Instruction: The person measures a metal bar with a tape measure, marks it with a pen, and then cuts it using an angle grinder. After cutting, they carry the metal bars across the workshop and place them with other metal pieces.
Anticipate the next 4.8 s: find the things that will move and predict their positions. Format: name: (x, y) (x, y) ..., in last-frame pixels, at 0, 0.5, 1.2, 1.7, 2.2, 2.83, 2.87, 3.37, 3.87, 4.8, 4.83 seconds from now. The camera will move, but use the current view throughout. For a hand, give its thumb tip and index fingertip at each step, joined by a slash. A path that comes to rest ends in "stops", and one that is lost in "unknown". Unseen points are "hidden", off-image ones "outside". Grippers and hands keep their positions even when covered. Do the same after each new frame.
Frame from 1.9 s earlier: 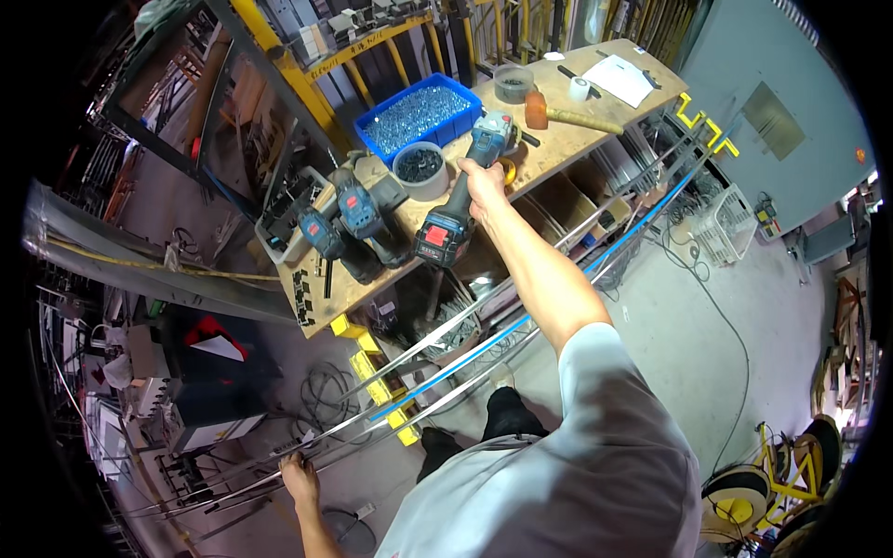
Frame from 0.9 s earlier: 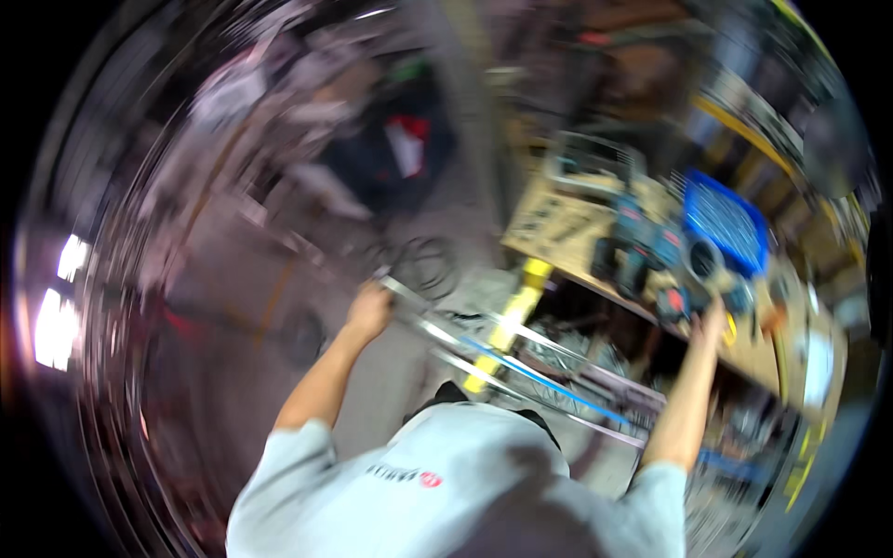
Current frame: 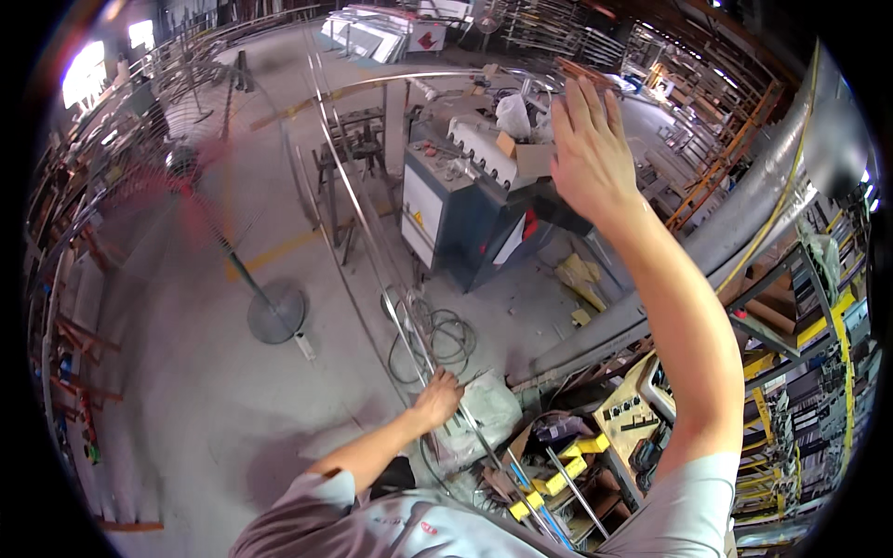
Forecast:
bundle of long metal bars: (407, 328) (389, 313) (373, 296) (363, 226) (349, 249) (349, 262) (352, 263) (346, 296) (375, 432) outside outside
left hand: (454, 400)/(456, 394) (434, 409)/(435, 406) (384, 340)/(387, 337) (362, 256)/(366, 245) (345, 248)/(353, 255) (360, 238)/(363, 241) (358, 237)/(361, 240) (329, 209)/(337, 217) (336, 278)/(343, 269) (536, 546)/(531, 544) (539, 549)/(533, 547)
right hand: (561, 136)/(561, 99) (553, 111)/(556, 91) (552, 110)/(553, 76) (408, 274)/(416, 282) (371, 304)/(376, 310) (366, 309)/(377, 304) (366, 309)/(378, 304) (362, 367)/(374, 372) (378, 467)/(384, 470) outside outside

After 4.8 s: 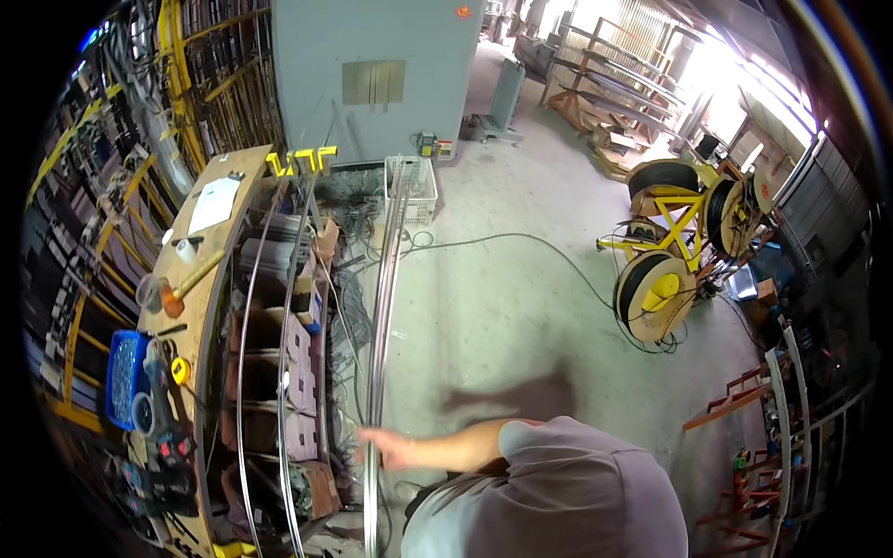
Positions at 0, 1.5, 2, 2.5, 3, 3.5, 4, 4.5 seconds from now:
bundle of long metal bars: (373, 439) (420, 424) (437, 482) outside outside outside outside outside
left hand: (318, 474)/(323, 467) (407, 409)/(417, 404) (424, 498)/(430, 493) outside outside outside outside outside
right hand: (356, 422)/(353, 434) (386, 218)/(387, 224) (383, 244)/(384, 251) (439, 299)/(439, 304) (404, 381)/(413, 390) (410, 465)/(413, 479) outside outside

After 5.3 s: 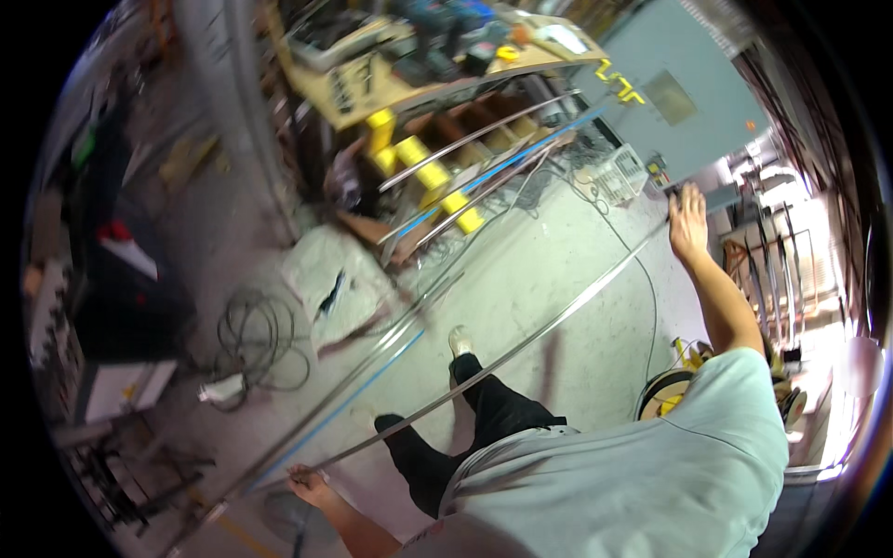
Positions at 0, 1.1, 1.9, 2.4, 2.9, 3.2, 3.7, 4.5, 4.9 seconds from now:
long silver metal bar: (516, 349) (526, 193) (498, 165) (464, 167) (483, 166) (470, 166) (475, 163) (474, 198) (451, 206)
silver metal bar: (481, 133) (481, 133) (481, 133) (481, 133) (481, 133) (481, 133) (508, 123) (505, 161) (496, 168)
pair of blue-filmed metal bars: (495, 170) (495, 170) (495, 170) (495, 170) (495, 170) (495, 170) (495, 170) (495, 170) (506, 191)
left hand: (288, 474)/(290, 466) (393, 310)/(376, 301) (445, 179)/(449, 178) (459, 166)/(458, 164) (420, 173)/(427, 175) (428, 174)/(430, 181) (489, 125)/(484, 128) (514, 171)/(502, 169) (531, 177)/(512, 170)
right hand: (673, 225)/(672, 206) (622, 115)/(616, 117) (579, 96)/(577, 96) (577, 99)/(581, 103) (573, 95)/(573, 97) (576, 97)/(573, 100) (573, 95)/(573, 92) (583, 127)/(583, 124) (588, 125)/(590, 129)

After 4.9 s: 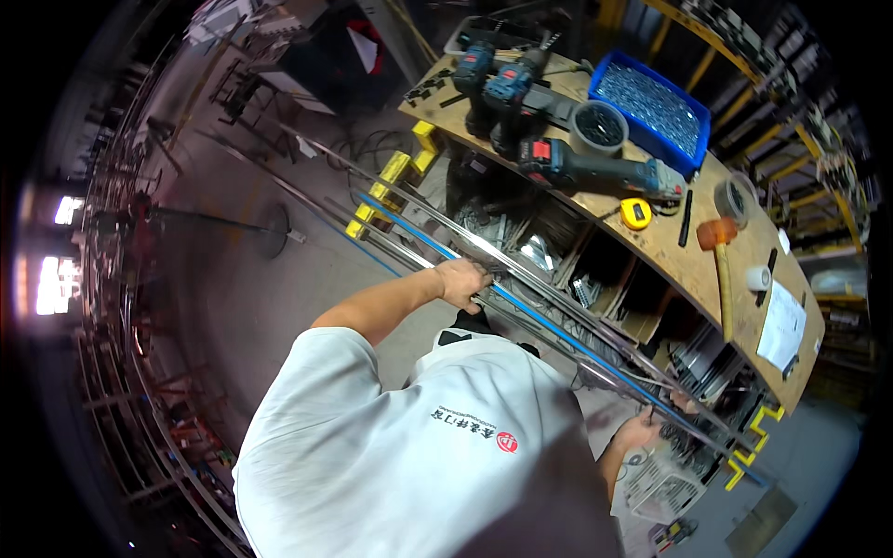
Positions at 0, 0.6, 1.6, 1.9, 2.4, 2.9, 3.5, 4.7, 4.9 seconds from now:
yellow tape measure: (636, 213) (636, 213) (636, 213) (636, 213) (644, 213) (633, 219) (539, 305) (544, 296) (496, 261)
long silver metal bar: (523, 275) (523, 275) (523, 275) (523, 275) (523, 275) (523, 275) (523, 275) (589, 312) (591, 307)
pair of blue-filmed metal bars: (537, 318) (534, 315) (597, 271) (586, 265) (572, 259) (577, 254) (612, 258) stops
left hand: (477, 304)/(483, 282) (479, 292)/(478, 285) (471, 198)/(468, 189) (484, 199)/(484, 194) (500, 206)/(500, 206) (525, 226)/(526, 213) (567, 287)/(567, 287) (566, 302)/(560, 307) (519, 272)/(513, 273)
right hand: (651, 404)/(650, 410) (676, 401)/(668, 395) (683, 324)/(678, 321) (667, 310)/(662, 314) (627, 240)/(649, 213) (631, 235)/(649, 213) (533, 313)/(557, 299) (630, 341)/(621, 342) (714, 426)/(713, 423)

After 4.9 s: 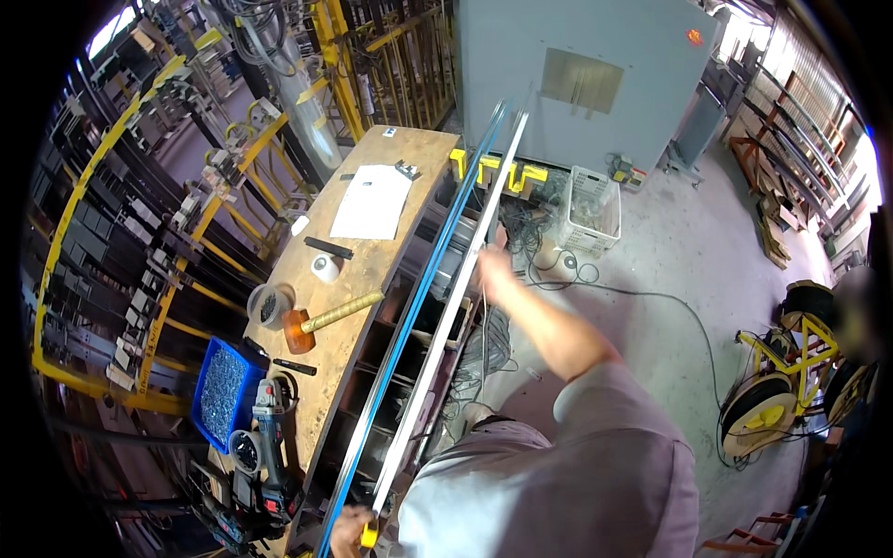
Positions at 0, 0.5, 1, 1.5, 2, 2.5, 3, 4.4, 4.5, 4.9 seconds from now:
yellow tape measure: (368, 534) (390, 477) (404, 474) (407, 475) (403, 476) (400, 475) (404, 473) outside outside outside
long silver metal bar: (430, 384) (444, 311) (457, 297) (454, 294) (454, 293) (451, 307) (427, 379) (378, 511) (376, 513) (385, 483)
left hand: (374, 514)/(377, 518) (389, 449)/(394, 458) (398, 452)/(399, 465) (399, 448)/(403, 461) (393, 452)/(397, 462) (391, 453)/(396, 462) (398, 449)/(402, 455) outside stops
right hand: (471, 259)/(469, 263) (456, 259)/(454, 263) (480, 222)/(479, 225) (479, 222)/(476, 225) (473, 227)/(471, 232) (471, 251)/(470, 253) (422, 389)/(413, 391) (470, 270)/(466, 276) (470, 271)/(469, 274) (318, 346)/(321, 337)

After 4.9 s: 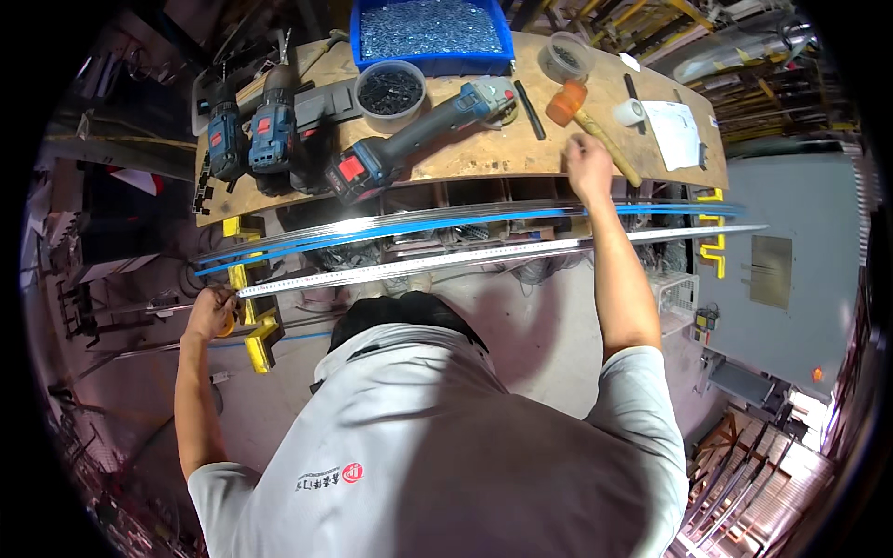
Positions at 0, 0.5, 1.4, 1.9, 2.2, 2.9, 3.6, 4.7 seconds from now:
yellow tape measure: (226, 324) (230, 318) (237, 314) (203, 308) (202, 317) (199, 339) (345, 343) (576, 285)
black marker pen: (530, 110) (549, 122) (343, 303) (347, 302) (352, 307) (556, 288) (696, 272) (736, 255)
long silver metal bar: (433, 266) (376, 276) (307, 282) (271, 285) (284, 286) (413, 283) (589, 263) (672, 246)
left hand: (237, 295)/(234, 299) (240, 295)/(235, 301) (242, 290)/(241, 294) (205, 298)/(203, 297) (195, 311)/(193, 310) (217, 328)/(223, 333) (369, 324)/(371, 328) (586, 269)/(582, 277)
right hand: (580, 142)/(584, 140) (554, 137)/(565, 137) (354, 280)/(354, 280) (364, 276)/(362, 276) (364, 286)/(359, 290) (539, 263)/(530, 265) (684, 248)/(679, 246) (729, 243)/(722, 252)

